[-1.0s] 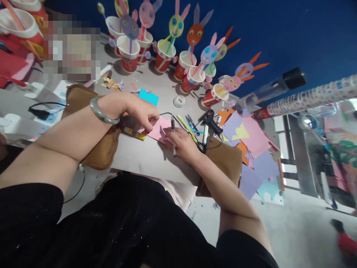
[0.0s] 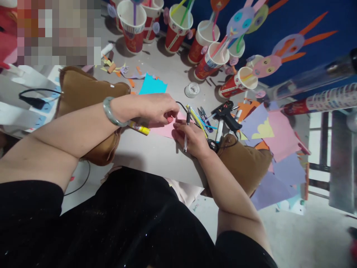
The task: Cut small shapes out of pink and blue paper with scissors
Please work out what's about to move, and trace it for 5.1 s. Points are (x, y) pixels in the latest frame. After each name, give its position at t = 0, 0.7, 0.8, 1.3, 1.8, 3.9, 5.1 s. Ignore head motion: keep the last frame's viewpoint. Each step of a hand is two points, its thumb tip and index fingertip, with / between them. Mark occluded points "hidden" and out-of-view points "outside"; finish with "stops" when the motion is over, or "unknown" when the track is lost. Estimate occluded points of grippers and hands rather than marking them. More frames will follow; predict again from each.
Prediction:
black and clear pen: (187, 130) (187, 115) (187, 116) (189, 117) (189, 116) (287, 125) (204, 104)
left hand: (168, 121)/(171, 121) (156, 115)/(162, 116) (157, 115)/(164, 117) (158, 115)/(163, 117) (159, 114)/(162, 116) (154, 135)/(169, 121) (161, 138)/(171, 131)
right hand: (175, 133)/(173, 128) (169, 122)/(176, 117) (170, 121)/(176, 118) (171, 123)/(177, 117) (170, 122)/(178, 117) (276, 115)/(277, 113) (192, 99)/(189, 99)

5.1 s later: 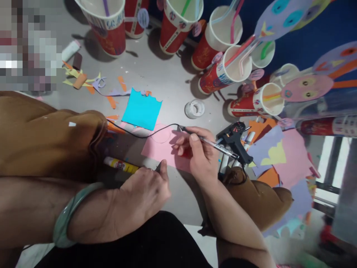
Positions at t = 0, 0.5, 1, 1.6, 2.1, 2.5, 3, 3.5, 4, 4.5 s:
black and clear pen: (209, 143) (205, 152) (203, 152) (191, 150) (191, 152) (186, 154) (182, 153) (182, 153) (182, 152) (202, 150)
small red cap: (184, 153) (179, 155) (185, 149) (178, 143) (177, 147) (170, 151) (167, 149) (166, 148) stops
left hand: (150, 178)/(164, 163) (160, 168)/(162, 166) (158, 172)/(162, 171) (156, 175)/(157, 174) (160, 176)/(159, 176) (159, 176)/(159, 174) (160, 176)/(163, 171) (160, 175)/(162, 173) (165, 169)/(174, 154) (164, 171)/(170, 160)
right hand: (191, 134)/(188, 130) (181, 159)/(184, 148) (181, 151)/(184, 148) (178, 147)/(172, 136) (175, 151)/(169, 141) (168, 153)/(168, 149) (166, 153)/(164, 148) (165, 151)/(162, 148) (170, 151)/(163, 146) (189, 144)/(184, 128)

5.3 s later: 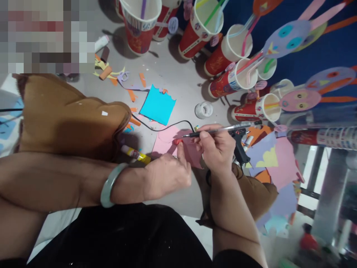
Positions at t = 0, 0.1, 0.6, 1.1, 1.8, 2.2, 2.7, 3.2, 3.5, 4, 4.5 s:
black and clear pen: (218, 130) (218, 127) (192, 119) (191, 118) (207, 149) (206, 157) (205, 168) (196, 171) (180, 170) (175, 168) (182, 171)
left hand: (177, 163)/(179, 156) (177, 163)/(182, 154) (176, 163)/(182, 156) (177, 162)/(183, 155) (176, 160)/(184, 153) (174, 160)/(184, 151) (172, 155)/(177, 157) (171, 151)/(183, 140) (167, 153)/(181, 141) (168, 155)/(181, 143) (167, 151)/(179, 143)
right hand: (201, 130)/(196, 131) (197, 129)/(193, 130) (179, 129)/(178, 132) (179, 129)/(178, 132) (190, 141)/(191, 145) (190, 148)/(189, 151) (187, 153)/(187, 156) (181, 157)/(182, 158) (172, 159)/(170, 160) (172, 153)/(171, 156) (176, 159)/(173, 161)

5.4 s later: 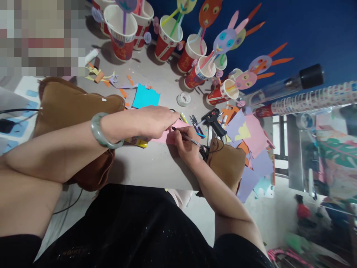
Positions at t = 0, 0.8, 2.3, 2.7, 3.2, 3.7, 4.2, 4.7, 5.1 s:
black and clear pen: (188, 138) (192, 143) (279, 185) (196, 172) (185, 164) (187, 163) (185, 163) stops
small red cap: hidden hidden (271, 167) (191, 162) (180, 159) (181, 159) stops
blue paper sheet: (146, 98) (146, 98) (146, 98) (146, 98) (146, 98) (146, 98) (144, 91) (165, 100) (185, 109)
left hand: (158, 132)/(169, 127) (161, 128)/(170, 127) (153, 107)/(160, 105) (162, 100)/(168, 98) (171, 149)/(171, 150) (161, 117)/(161, 115) (153, 110)/(154, 101) (149, 99)/(153, 102) (178, 120)/(176, 120)
right hand: (176, 131)/(176, 133) (180, 135)/(179, 137) (273, 166)/(284, 173) (186, 162)/(189, 157) (177, 159)/(176, 155) (175, 160)/(178, 153) (175, 158)/(177, 152) (176, 158)/(176, 152) (177, 157)/(179, 151)

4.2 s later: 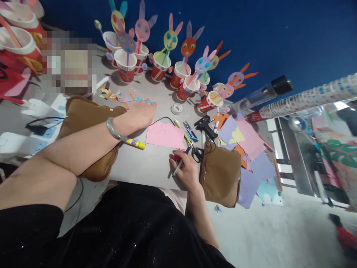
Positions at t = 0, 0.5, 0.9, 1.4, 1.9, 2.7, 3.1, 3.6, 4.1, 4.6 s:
black and clear pen: (181, 162) (179, 163) (180, 163) (179, 164) (215, 170) (193, 165) (193, 165) (187, 163) (166, 113) (170, 105)
small red cap: (176, 158) (174, 158) (175, 156) (177, 155) (203, 159) (184, 156) (184, 156) (177, 155) (163, 152) (163, 152)
blue paper sheet: (143, 103) (158, 108) (173, 113) (168, 95) (175, 159) (170, 158) (169, 157) (168, 156) (166, 153) (163, 150)
left hand: (151, 118)/(152, 110) (147, 108)/(150, 111) (170, 123)/(169, 124) (167, 98)/(166, 101) (171, 166)/(169, 169) (168, 168)/(162, 172) (163, 168)/(161, 174) (163, 166)/(163, 171) (165, 168)/(162, 174) (167, 167)/(163, 174)
right hand: (172, 159)/(173, 153) (172, 158)/(172, 153) (174, 157)/(175, 152) (175, 157)/(176, 152) (201, 158)/(209, 160) (183, 158)/(188, 155) (185, 159)/(189, 154) (179, 156)/(182, 151) (159, 112)/(159, 109) (158, 104)/(163, 102)

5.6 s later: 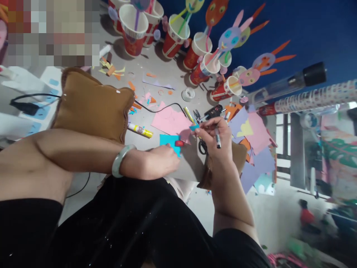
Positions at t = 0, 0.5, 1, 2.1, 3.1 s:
black and clear pen: (217, 134) (192, 158) (176, 137) (191, 157) (190, 157)
small red cap: (179, 144) (179, 144) (169, 142) (182, 148) (198, 150)
blue paper sheet: (170, 144) (156, 141) stops
small blue paper scrap: (194, 128) (179, 151) hidden hidden hidden
left hand: (163, 162)/(163, 166) (151, 165)/(152, 170) (155, 162)/(157, 167) (170, 163)/(173, 160) (169, 156)/(170, 158)
right hand: (194, 129)/(205, 126) (180, 152)/(186, 152) (166, 142)/(165, 140) (180, 152)/(181, 145) (183, 153)/(185, 144)

